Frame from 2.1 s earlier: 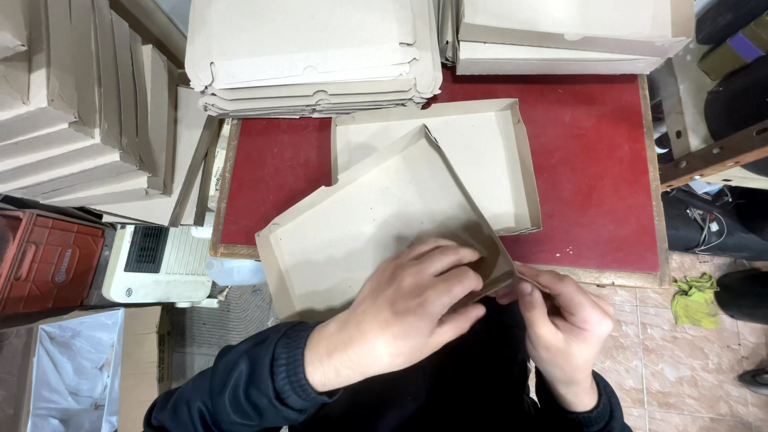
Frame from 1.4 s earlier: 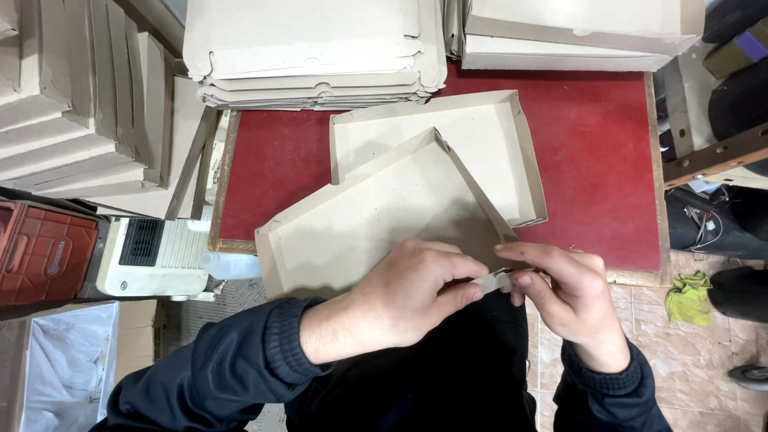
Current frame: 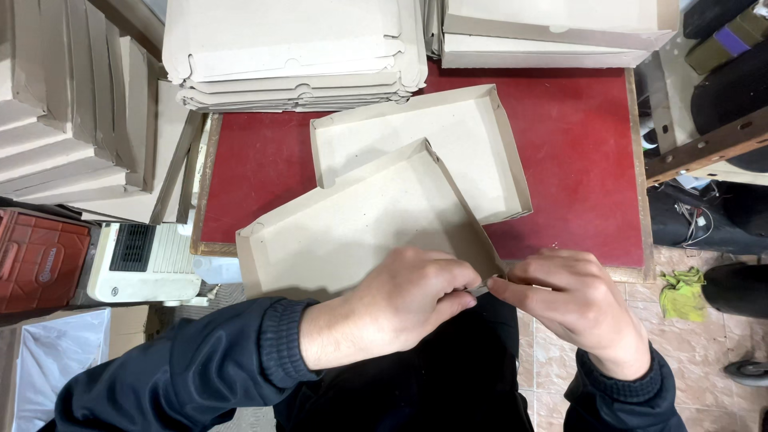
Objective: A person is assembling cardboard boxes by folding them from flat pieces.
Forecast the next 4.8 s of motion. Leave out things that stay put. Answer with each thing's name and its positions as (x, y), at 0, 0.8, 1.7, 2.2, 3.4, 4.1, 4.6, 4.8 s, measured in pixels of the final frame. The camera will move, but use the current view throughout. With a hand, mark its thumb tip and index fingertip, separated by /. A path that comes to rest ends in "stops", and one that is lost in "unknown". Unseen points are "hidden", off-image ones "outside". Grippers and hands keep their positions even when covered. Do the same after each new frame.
folded cardboard tray (box lid): (366, 234) (362, 236) (372, 232) (434, 233) (663, 153) (460, 223) (507, 207) (491, 209)
folded cardboard tray (box base): (444, 150) (444, 150) (444, 150) (444, 150) (418, 208) (352, 176) (369, 196) (360, 201)
left hand: (474, 301)/(469, 301) (474, 298)/(455, 304) (479, 308)/(481, 300) (395, 387)/(434, 325) (318, 225)/(316, 191) (335, 220)/(340, 195) (347, 225)/(350, 199) (347, 223)/(351, 198)
right hand: (499, 287)/(497, 284) (502, 298)/(504, 287) (516, 271)/(507, 231) (579, 261)/(563, 215) (726, 294)/(722, 314) (563, 210)/(595, 157) (617, 198)/(652, 153) (596, 178)/(629, 127)

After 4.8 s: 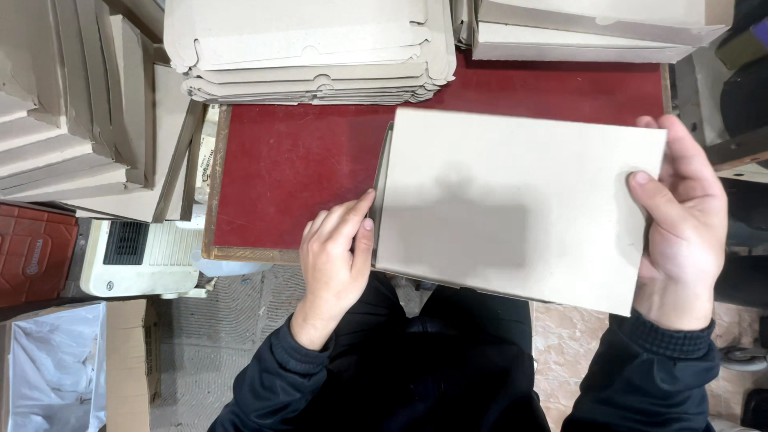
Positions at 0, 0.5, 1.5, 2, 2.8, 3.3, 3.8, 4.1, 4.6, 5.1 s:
folded cardboard tray (box lid): (516, 206) (496, 208) (490, 194) (487, 197) (501, 204) (481, 229) (523, 241) (519, 242) (520, 249) (502, 206)
folded cardboard tray (box base): (382, 198) (376, 214) hidden hidden (560, 116) (451, 152) (494, 206) (483, 210) (491, 214) (512, 118)
left hand: (367, 221)/(371, 194) (379, 226)/(367, 194) (380, 228)/(370, 200) (380, 228)/(369, 199) (388, 243)/(375, 215) (361, 259)/(347, 210) (394, 326)/(351, 257) (377, 318)/(347, 258) (363, 309)/(338, 251) (366, 243)/(356, 200)
right hand: (634, 178)/(671, 124) (594, 177)/(616, 131) (645, 141)/(604, 131) (604, 165)/(606, 123) (617, 169)/(632, 122) (628, 205)/(685, 139) (674, 212)/(676, 169) (659, 221)/(699, 150) (686, 194)/(730, 100) (727, 148)/(677, 108)

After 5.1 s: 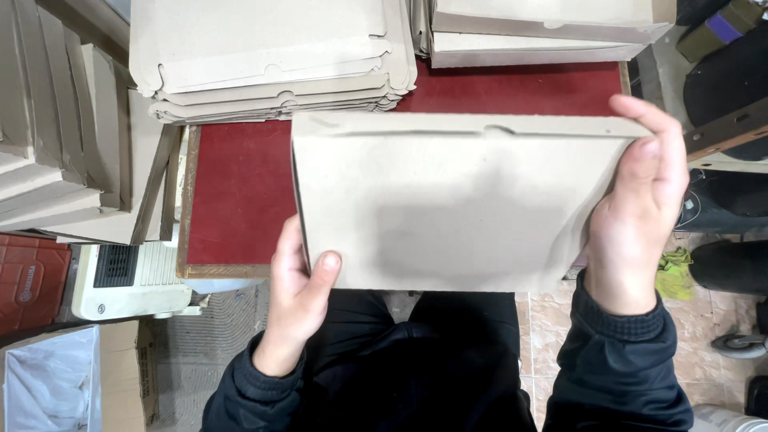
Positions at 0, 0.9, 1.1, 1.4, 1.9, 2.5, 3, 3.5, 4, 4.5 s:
folded cardboard tray (box lid): (454, 210) (420, 181) (424, 185) (417, 188) (425, 176) (414, 175) (417, 190) (424, 197) stops
folded cardboard tray (box base): (462, 124) (549, 150) (549, 163) (543, 145) hidden hidden hidden hidden hidden hidden
left hand: (326, 254)/(320, 212) (296, 219)/(322, 221) (295, 215)/(327, 217) (286, 214)/(317, 215) (291, 220)/(319, 211) (285, 227)/(309, 224) (288, 235)/(301, 213) (294, 238)/(311, 221) (296, 244)/(314, 249) (294, 238)/(320, 239)
right hand: (650, 143)/(614, 106) (556, 282)/(561, 212) (533, 280)/(555, 234) (524, 298)/(533, 280) (553, 277)/(557, 272) (575, 243)/(572, 248) (547, 276)/(575, 285) (567, 296)/(574, 286) (569, 278)/(581, 290) (552, 277)/(565, 285)

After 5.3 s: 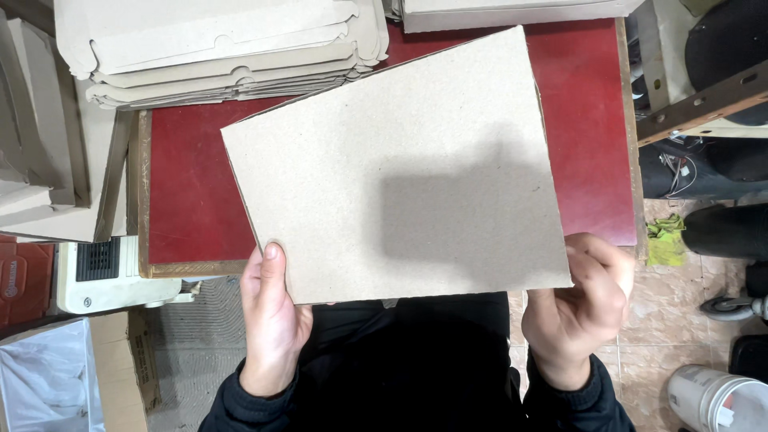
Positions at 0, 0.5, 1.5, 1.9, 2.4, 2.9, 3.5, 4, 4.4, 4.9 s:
folded cardboard tray (box lid): (402, 182) (401, 188) (406, 184) (405, 181) (423, 204) (413, 233) (415, 244) (457, 294) (467, 333) (466, 332)
folded cardboard tray (box base): hidden hidden hidden hidden (369, 105) (384, 124) (397, 133) (429, 222) (448, 299) (470, 292)
left hand: (271, 244)/(290, 254) (273, 246)/(295, 233) (278, 242)/(300, 235) (278, 243)/(298, 233) (293, 281)/(286, 280) (274, 279)/(302, 227) (277, 282)/(309, 233) (230, 291)/(282, 243) (280, 313)/(301, 270) (463, 318)/(462, 263)
right hand: (540, 253)/(568, 253) (530, 257)/(562, 244) (542, 263)/(564, 231) (546, 259)/(558, 235) (585, 309)/(603, 267) (592, 344)/(613, 301) (628, 356)/(625, 310) (657, 344)/(654, 296) (604, 336)/(603, 270) (505, 361)/(505, 313)

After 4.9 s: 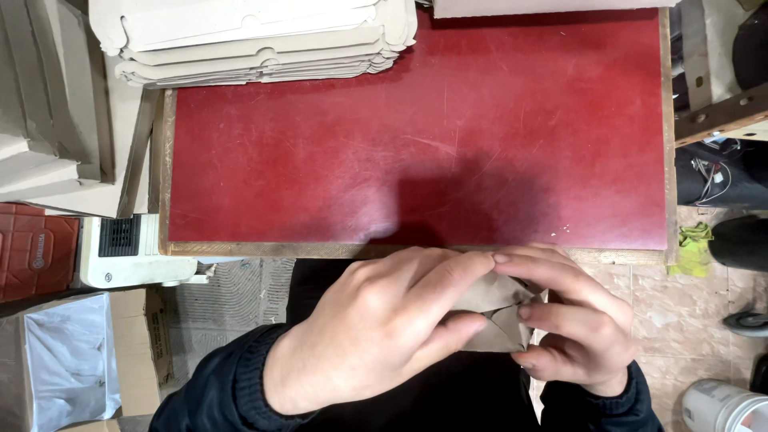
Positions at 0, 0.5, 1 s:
folded cardboard tray (box lid): (486, 332) (495, 338) (494, 347)
folded cardboard tray (box base): (492, 292) (505, 291) (509, 288)
left hand: (484, 318)/(487, 262) (484, 295)/(487, 284) (485, 303)/(483, 285)
right hand: (525, 364)/(527, 315) (523, 367)/(513, 324) (525, 360)/(510, 333)

